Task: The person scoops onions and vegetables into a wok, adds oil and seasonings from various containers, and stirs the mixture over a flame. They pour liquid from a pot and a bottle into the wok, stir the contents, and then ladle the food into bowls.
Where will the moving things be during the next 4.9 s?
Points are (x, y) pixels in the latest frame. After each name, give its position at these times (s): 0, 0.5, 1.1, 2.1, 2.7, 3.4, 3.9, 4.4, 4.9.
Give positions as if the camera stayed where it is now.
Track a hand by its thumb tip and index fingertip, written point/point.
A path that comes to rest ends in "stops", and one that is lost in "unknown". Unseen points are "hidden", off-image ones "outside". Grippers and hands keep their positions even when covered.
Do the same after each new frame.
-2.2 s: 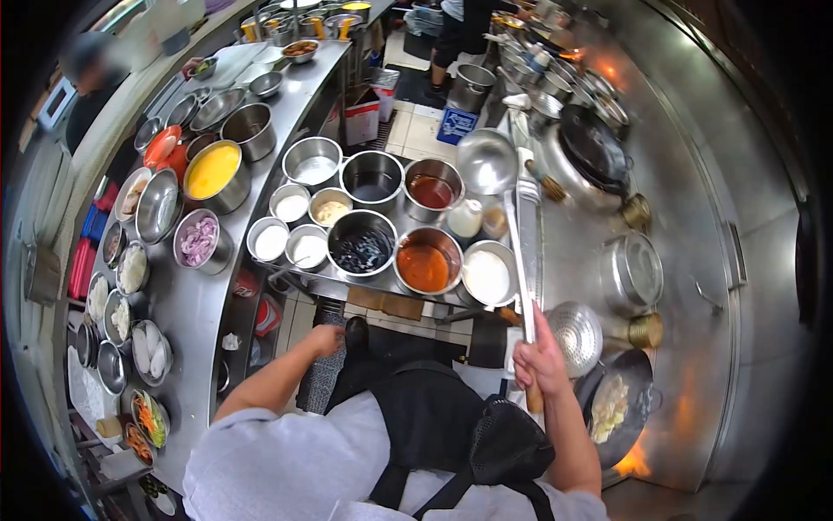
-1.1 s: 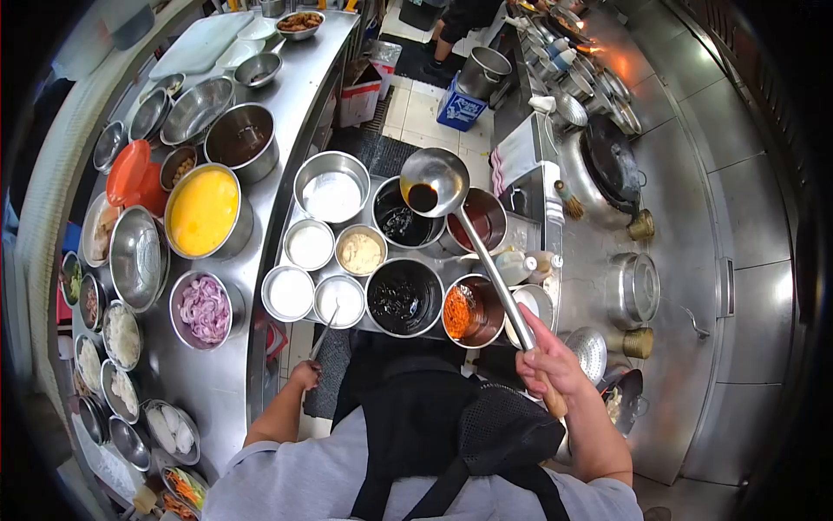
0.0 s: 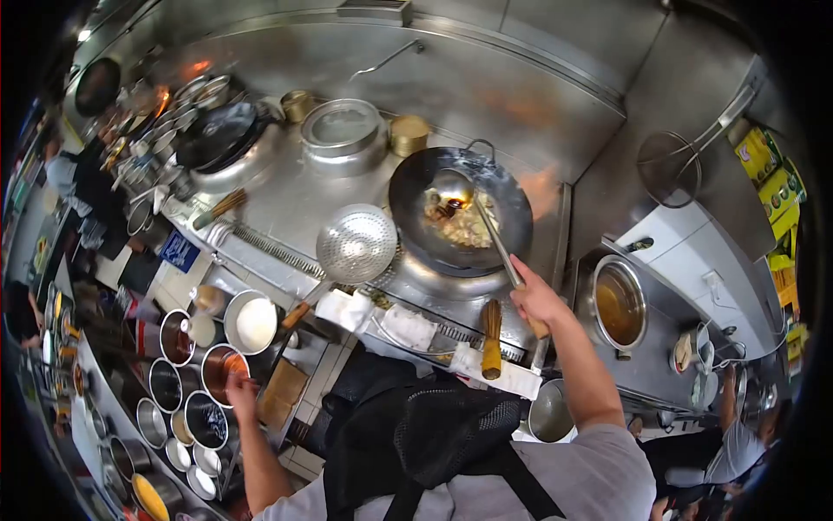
long steel ladle with wooden handle: (492, 234) (472, 237) (468, 231) (509, 253) (502, 246) (477, 243) (488, 250) (506, 235) (496, 258)
squeeze bottle with cream-colored top: (200, 330) (205, 331) (202, 330) (422, 196) (322, 213) (183, 314) (200, 330) stops
squeeze bottle of dark brown sauce: (208, 300) (208, 300) (208, 300) (208, 300) (208, 300) (208, 300) (208, 300) (193, 276) (359, 148)
left hand: (246, 376)/(246, 371) (220, 335)/(191, 332) (215, 328)/(191, 333) (405, 206)/(420, 173) (329, 230)/(317, 188) (195, 310)/(165, 315) (199, 333)/(180, 342) (180, 247)/(175, 249) (416, 165)/(416, 162)
right hand: (514, 299)/(512, 258) (492, 290)/(493, 262) (477, 284)/(485, 256) (519, 330)/(524, 293) (503, 305)/(513, 274) (492, 297)/(487, 261) (502, 305)/(497, 267) (513, 309)/(524, 274) (501, 342)/(511, 307)

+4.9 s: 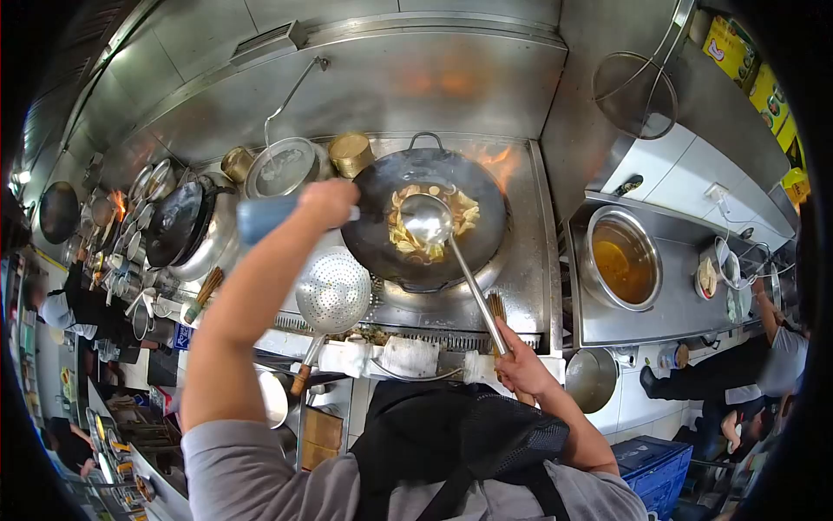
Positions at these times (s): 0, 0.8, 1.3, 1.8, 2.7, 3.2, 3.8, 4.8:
long steel ladle with wooden handle: (466, 274) (463, 268) (451, 271) (462, 263) (464, 240) (394, 143) (253, 186) (380, 151)
squeeze bottle of dark brown sauce: (280, 215) (218, 338) (223, 388) stops
left hand: (344, 207)/(346, 201) (203, 315)/(198, 311) (206, 378)/(200, 380) (202, 394)/(185, 395) (245, 360)/(237, 343) (205, 339)/(200, 324) (211, 362)/(210, 349) (337, 412)/(329, 391)
right hand: (497, 362)/(499, 319) (493, 330)/(490, 290) (474, 330)/(478, 292) (481, 327)/(486, 284) (507, 301)/(497, 262) (424, 222)/(428, 183) (256, 172)/(258, 174) (390, 190)/(396, 161)

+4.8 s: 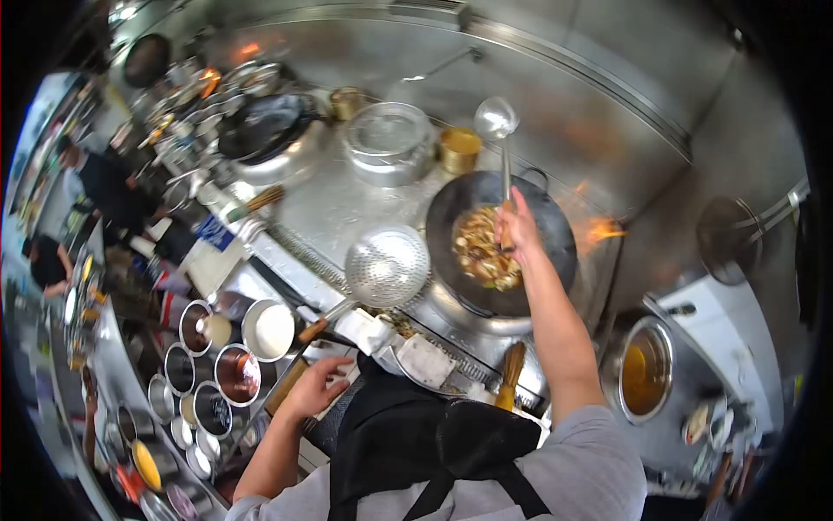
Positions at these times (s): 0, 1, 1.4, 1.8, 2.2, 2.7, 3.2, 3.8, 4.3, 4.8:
long steel ladle with wooden handle: (505, 169) (375, 168) (314, 283) (256, 375) (294, 360) (303, 369) (297, 369) (285, 377) (284, 374) (298, 361)
left hand: (345, 381)/(348, 360) (290, 486)/(287, 479) (263, 409)/(259, 395) (280, 384)/(267, 357) (285, 388)/(267, 362) (285, 388)/(269, 359) (286, 387)/(269, 358) (283, 385)/(269, 359) (284, 383)/(269, 358) (291, 383)/(270, 356)
right hand: (498, 209)/(513, 185) (387, 184)/(388, 172) (353, 302)/(343, 277) (301, 429)/(300, 383) (358, 407)/(324, 378) (362, 421)/(335, 386) (362, 424)/(332, 385) (348, 430)/(319, 386) (345, 420)/(324, 378) (358, 409)/(329, 373)

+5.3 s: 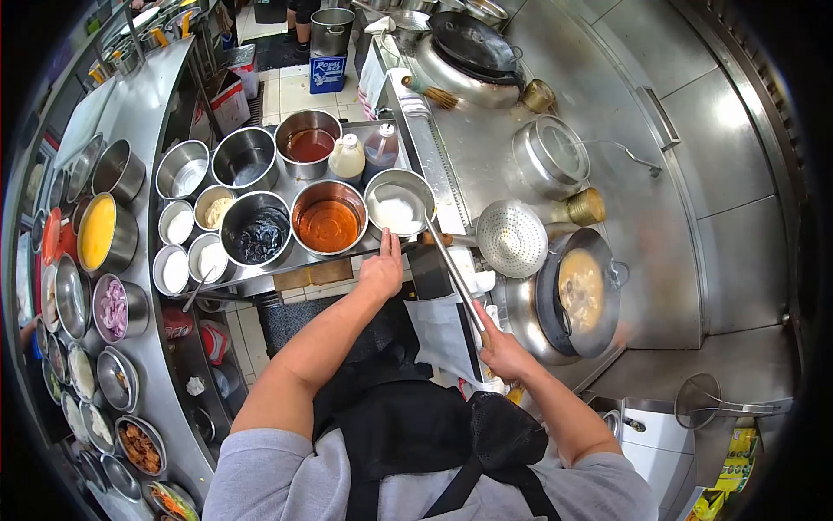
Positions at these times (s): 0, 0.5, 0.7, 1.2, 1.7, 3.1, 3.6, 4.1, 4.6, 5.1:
long steel ladle with wooden handle: (446, 258) (452, 258) (449, 258) (470, 252) (559, 276) (546, 226) (631, 210) (618, 332) (611, 341) (606, 342)
left hand: (389, 268)/(390, 231) (389, 265)/(390, 232) (388, 267)/(390, 231) (309, 358)/(302, 338) (281, 335)/(279, 327) (243, 343)/(250, 344) (331, 325)/(329, 309) (344, 296)/(356, 291) (397, 274)/(405, 267) (325, 285)/(337, 281)
right hand: (486, 349)/(482, 297) (517, 340)/(498, 284) (511, 334)/(497, 287) (510, 337)/(493, 300) (565, 328)/(556, 295) (557, 282)/(553, 255) (629, 225)/(627, 215) (606, 368)/(609, 355) (605, 373)/(607, 363) (594, 371)/(601, 360)

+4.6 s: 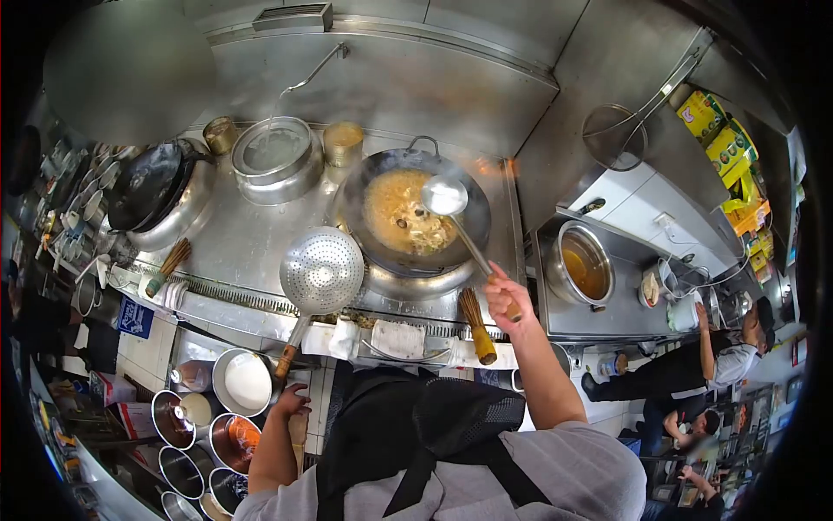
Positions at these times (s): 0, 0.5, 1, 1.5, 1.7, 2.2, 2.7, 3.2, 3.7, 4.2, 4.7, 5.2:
long steel ladle with wooden handle: (469, 242) (467, 245) (470, 254) (467, 240) (468, 243) (457, 243) (460, 239) (469, 246) (463, 256) (460, 253) (460, 240) (483, 230)
left hand: (308, 399)/(307, 384) (301, 448)/(302, 435) (335, 421)/(334, 404) (332, 443)/(330, 427) (329, 450)/(328, 433) (318, 435)/(321, 424) (324, 452)/(326, 439) (325, 441)/(324, 426) (319, 445)/(320, 433) (318, 432)/(320, 422) (319, 441)/(322, 431) (318, 443)/(320, 431)
right hand: (496, 274)/(491, 255) (490, 276)/(486, 256) (497, 302)/(491, 269) (491, 274)/(483, 249) (481, 300)/(482, 261) (483, 276)/(475, 251) (472, 284)/(475, 251) (474, 304)/(477, 267) (480, 312)/(480, 274) (486, 292)/(478, 268) (482, 282)/(479, 253) (500, 283)/(500, 247)

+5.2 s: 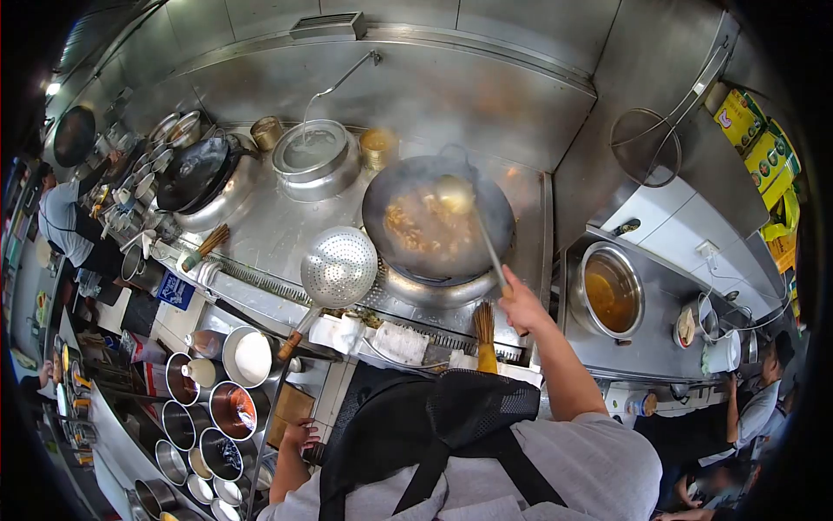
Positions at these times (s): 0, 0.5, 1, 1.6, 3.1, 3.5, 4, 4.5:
long steel ladle with wooden handle: (488, 242) (461, 262) (465, 264) (465, 267) (496, 237) (484, 248) (491, 258) (524, 259)
left hand: (308, 427)/(313, 417) (304, 427)/(308, 417) (306, 417)/(309, 407) (295, 428)/(303, 423) (335, 415)/(345, 404) (345, 417)/(354, 407) (347, 414)/(354, 404) (340, 339)/(324, 323)
right hand: (499, 300)/(506, 262) (497, 330)/(492, 289) (503, 330)/(497, 289) (498, 340)/(491, 297) (525, 296)/(521, 258) (514, 305)/(507, 267) (518, 319)/(514, 285) (564, 329)/(557, 295)

